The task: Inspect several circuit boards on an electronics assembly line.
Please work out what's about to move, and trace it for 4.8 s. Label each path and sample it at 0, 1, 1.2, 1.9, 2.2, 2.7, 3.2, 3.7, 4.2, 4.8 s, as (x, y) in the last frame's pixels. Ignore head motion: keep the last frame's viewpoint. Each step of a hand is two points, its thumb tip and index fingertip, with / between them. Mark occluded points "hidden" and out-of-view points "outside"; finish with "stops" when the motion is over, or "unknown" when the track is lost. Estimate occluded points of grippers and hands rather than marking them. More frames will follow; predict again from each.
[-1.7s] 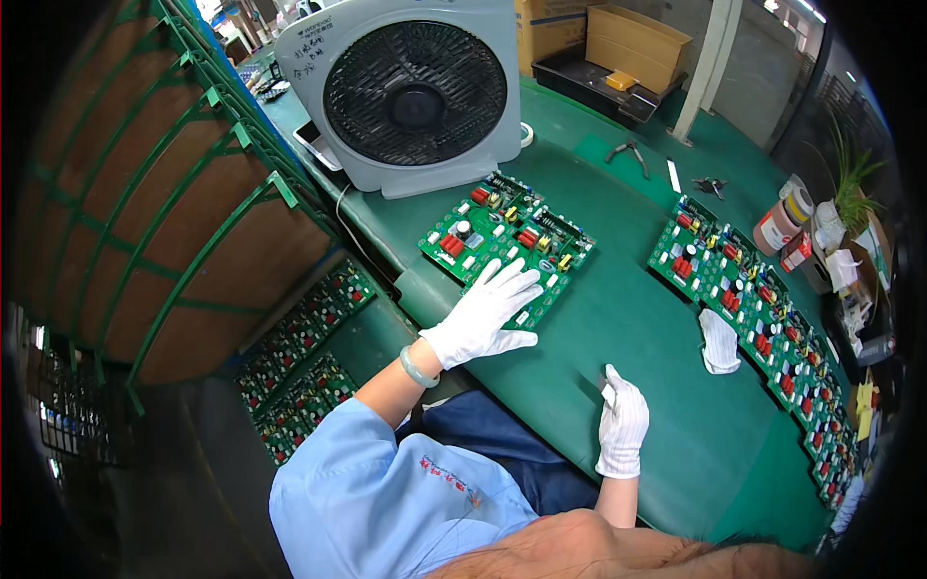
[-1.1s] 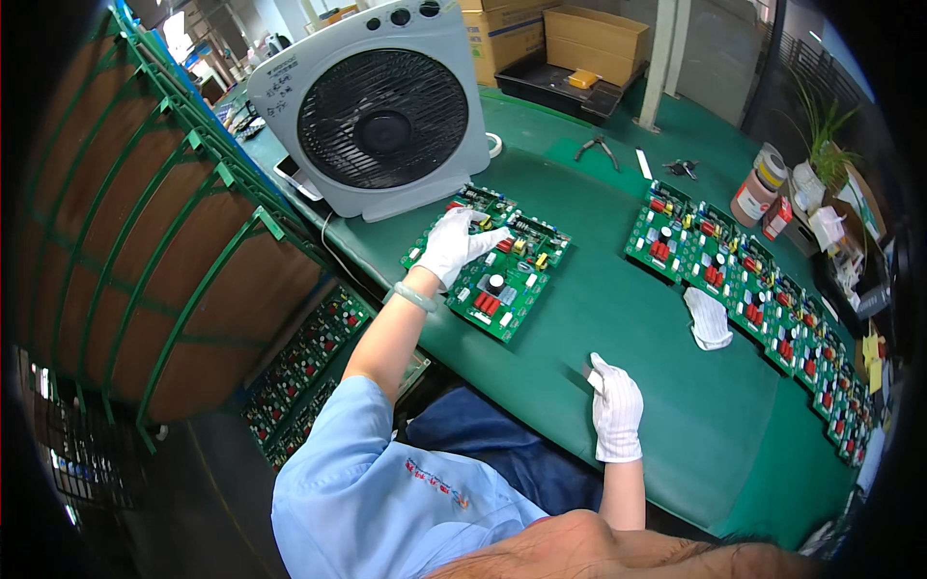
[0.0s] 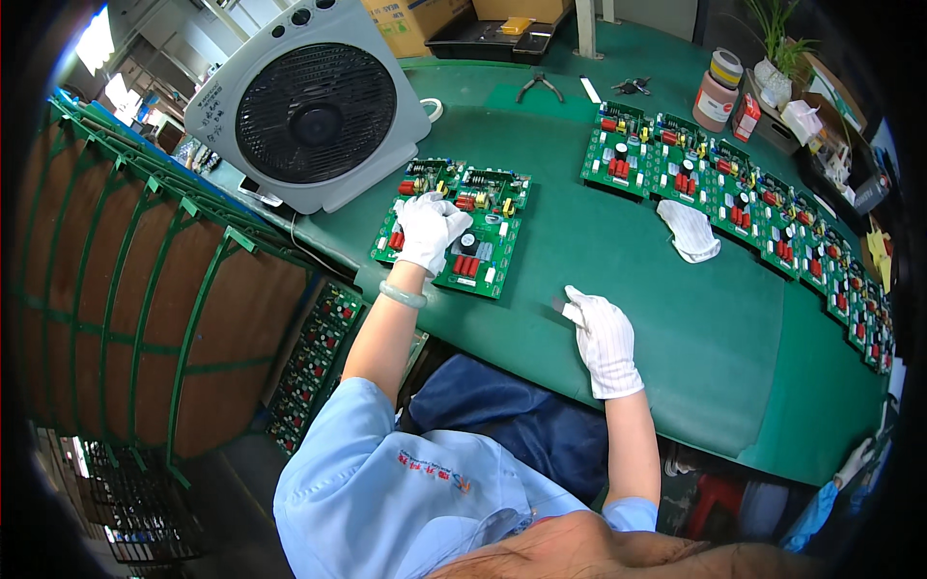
green circuit board: (413, 207) (410, 203) (411, 204) (285, 294) (314, 365) (364, 367) (370, 378) (370, 368) stops
green circuit board: (482, 232) (485, 234) (484, 235) (356, 310) (363, 355) (394, 337) (398, 343) (382, 332) stops
small blade with taped handle: (568, 310) (574, 307) (578, 305) (608, 301) hidden hidden hidden hidden hidden hidden
left hand: (460, 219)/(452, 218) (470, 212)/(458, 218) (461, 211)/(456, 214) (319, 309)/(320, 315) (347, 353)/(346, 355) (389, 342)/(391, 351) (397, 348)/(398, 357) (424, 339)/(391, 322) (412, 343)/(404, 334) (404, 353)/(398, 342)
right hand: (583, 315)/(572, 292) (580, 310)/(574, 291) (581, 308)/(577, 290) (614, 308)/(613, 292) (637, 303)/(635, 286) (671, 307)/(671, 287) (679, 306)/(682, 290) (685, 305)/(687, 291) (692, 305)/(694, 292) (685, 309)/(691, 291)

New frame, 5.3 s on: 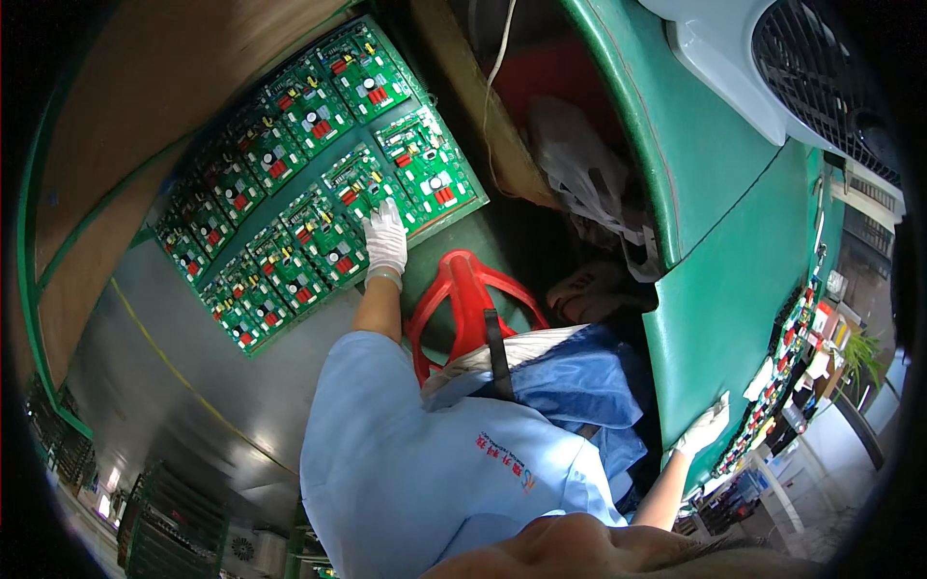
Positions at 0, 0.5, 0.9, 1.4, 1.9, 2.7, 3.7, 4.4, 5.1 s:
green circuit board: (368, 193) (369, 196) (370, 195) (375, 218) (375, 218) (375, 218) hidden hidden hidden
green circuit board: (794, 324) (794, 324) (794, 324) (794, 324) (794, 324) (794, 324) (794, 324) (781, 260) (744, 355)
green-framed hinged rack shelf: (159, 101) (159, 101) (159, 101) (159, 101) (128, 149) (271, 223) (667, 397) stops
small blade with taped handle: hidden hidden hidden hidden hidden hidden hidden (716, 404) (745, 385)
left hand: (394, 224)/(386, 200) (395, 226)/(387, 202) (392, 222)/(387, 198) (125, 242)/(79, 259) unknown
right hand: (716, 406)/(726, 395) (716, 407)/(725, 396) (714, 403)/(725, 393) (713, 402)/(724, 389) (714, 403)/(723, 389) (711, 392)/(724, 381) (710, 396)/(710, 380) (713, 408)/(714, 391) (745, 384)/(740, 368)

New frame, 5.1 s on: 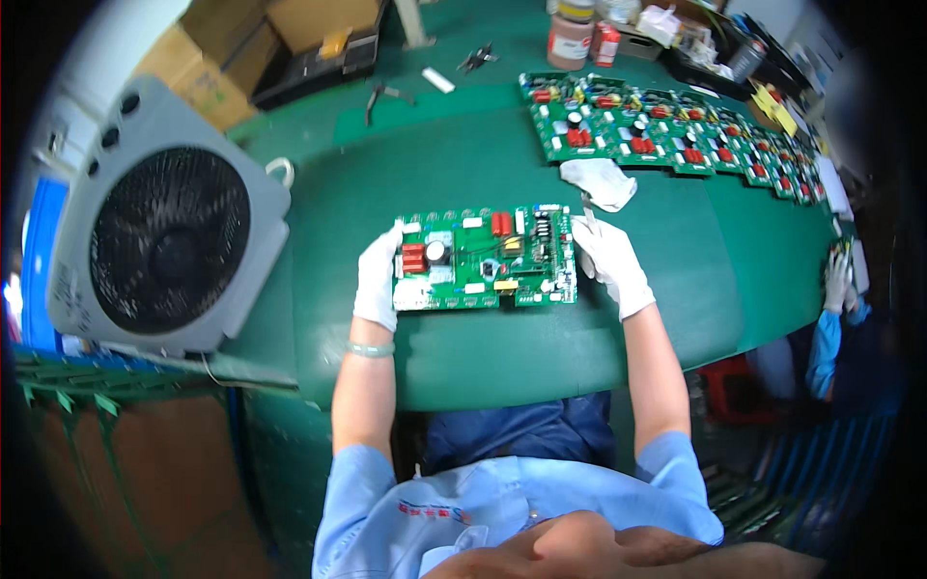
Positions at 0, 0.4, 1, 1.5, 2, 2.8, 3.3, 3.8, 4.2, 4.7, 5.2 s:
small blade with taped handle: (589, 217) (614, 225) (616, 231) (614, 231) (617, 234) (610, 231) (607, 232) (615, 232) (617, 233) (620, 232) (613, 223)
left hand: (398, 226)/(412, 228) (400, 243)/(412, 239) (393, 248)/(404, 243) (394, 243)/(406, 240) (396, 237)/(410, 236) (396, 243)/(409, 240) (399, 235)/(412, 237) (401, 235)/(415, 235) (399, 239)/(413, 239) (397, 245)/(408, 242) (409, 252)/(419, 247)
right hand: (576, 225)/(566, 225) (584, 238)/(575, 238) (585, 242)/(574, 241) (584, 242)/(572, 242) (585, 245)/(571, 250) (579, 236)/(568, 239) (576, 238)/(565, 241) (584, 238)/(570, 247) (587, 239)/(574, 251) (587, 236)/(578, 247) (587, 234)/(579, 238)

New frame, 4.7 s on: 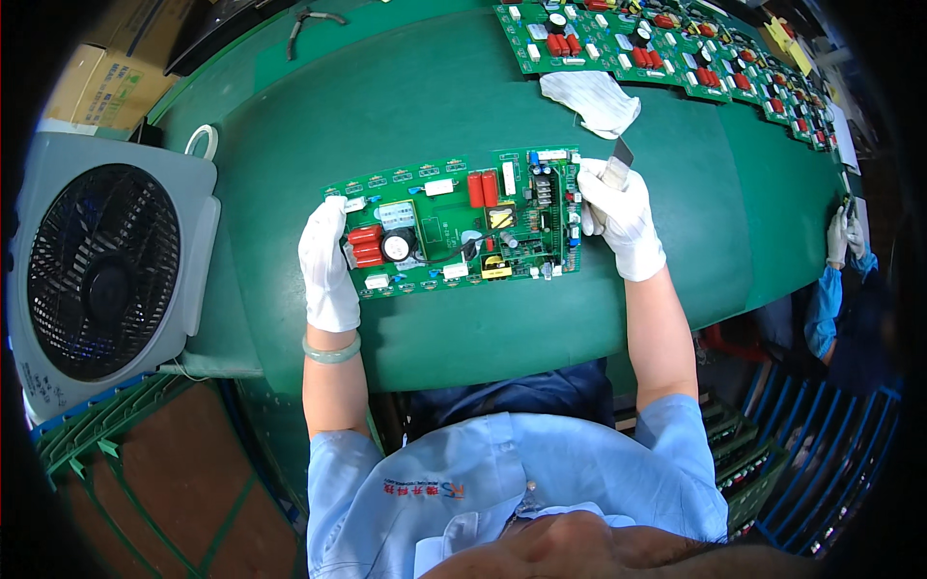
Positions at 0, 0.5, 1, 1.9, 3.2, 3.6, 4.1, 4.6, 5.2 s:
green circuit board: (455, 221) (463, 223) (477, 225) (477, 224) (478, 190) (500, 262) (506, 294) (499, 300) (488, 304)
small blade with taped handle: (618, 164) (608, 148) (601, 157) (594, 148) (591, 143) (693, 242) (496, 365) (469, 388) (426, 394)
left hand: (329, 205)/(345, 196) (343, 215)/(357, 203) (318, 206)/(391, 204) (312, 200)/(398, 201) (391, 229)/(446, 203) (437, 280)/(447, 232) (442, 320)/(468, 289) (443, 322)/(472, 289) (433, 341)/(476, 285)
right hand: (576, 168)/(564, 179) (575, 162)/(564, 165) (580, 159)/(572, 161) (580, 160)/(579, 145) (579, 151)/(574, 135) (648, 237)/(623, 225) (519, 356)/(504, 312) (499, 373)/(480, 325) (455, 381)/(436, 341)

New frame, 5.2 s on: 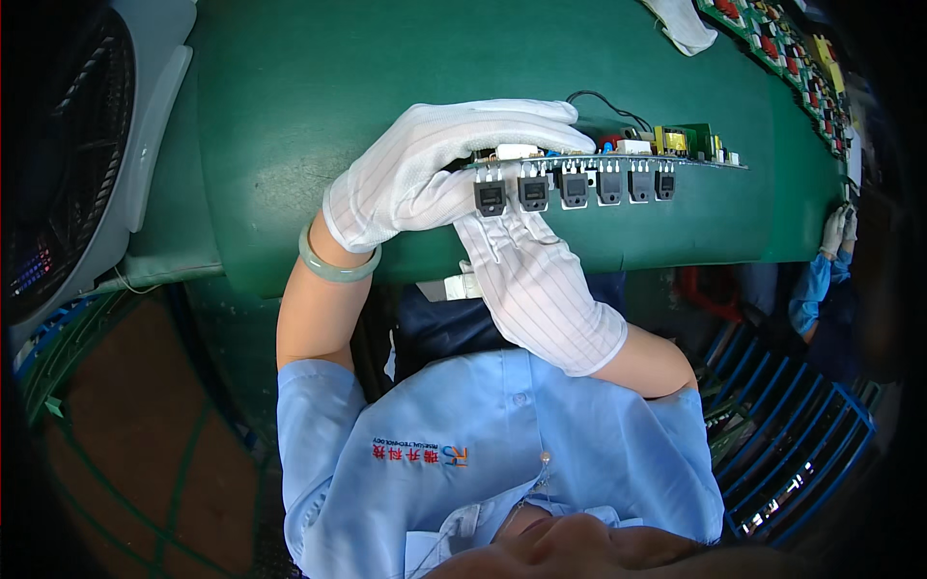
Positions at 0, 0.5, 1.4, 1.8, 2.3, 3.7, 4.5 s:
green circuit board: (597, 165) (642, 194) (661, 208) (660, 212) (652, 221) stops
small blade with taped handle: (450, 288) (593, 292) (630, 273) (615, 278) (626, 282) (656, 259) (648, 275)
left hand: (526, 197)/(566, 145) (583, 253)/(594, 156) (594, 273)/(623, 198) (591, 276)/(620, 203) (579, 269)/(609, 206) (584, 269)/(610, 210) (588, 272)/(621, 206)
right hand: (488, 274)/(473, 218) (575, 287)/(598, 233) (616, 266)/(624, 259) (609, 268)/(617, 261) (619, 269)/(627, 256) (653, 254)/(663, 236) (632, 266)/(643, 251)

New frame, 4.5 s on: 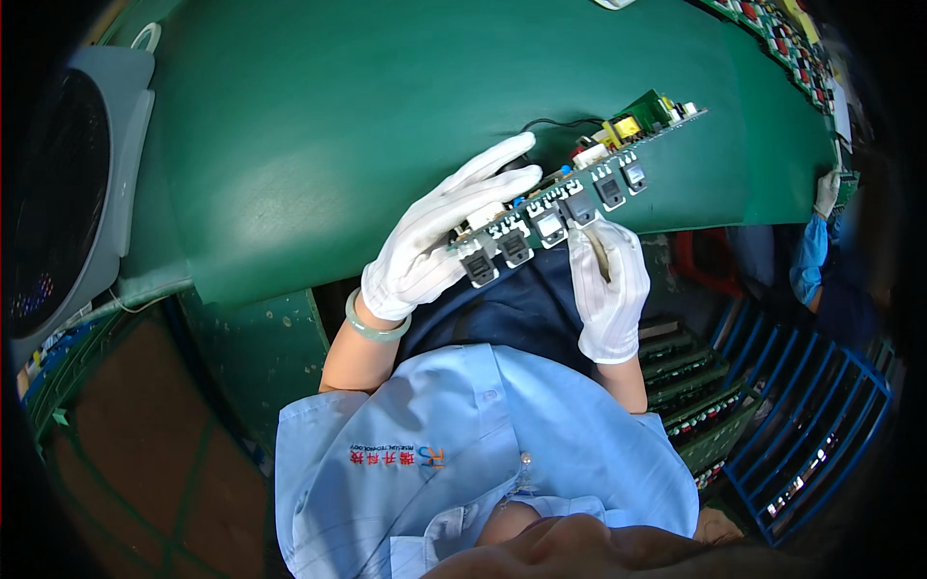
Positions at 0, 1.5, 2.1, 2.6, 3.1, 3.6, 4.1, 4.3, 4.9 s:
green circuit board: (571, 185) (568, 185) (380, 61) (344, 94) (470, 132) (502, 185) (489, 174) (490, 179) (487, 182)
small blade with taped handle: (597, 249) (552, 246) (606, 237) (643, 230) (565, 251) (523, 278) (480, 305) (465, 292) (510, 289)
left hand: (494, 247)/(527, 173) (485, 242)/(513, 173) (269, 194)/(306, 133) (261, 210)/(266, 160) (482, 278)/(473, 191) (396, 194)/(334, 112) (387, 199)/(373, 116) (388, 197)/(373, 116) (380, 202)/(358, 121)
right hand: (578, 241)/(586, 223) (558, 261)/(556, 253) (482, 278)/(451, 252) (687, 204)/(684, 180) (543, 256)/(552, 202) (612, 185)/(588, 148) (483, 284)/(475, 224) (482, 278)/(465, 218) (531, 277)/(524, 220)

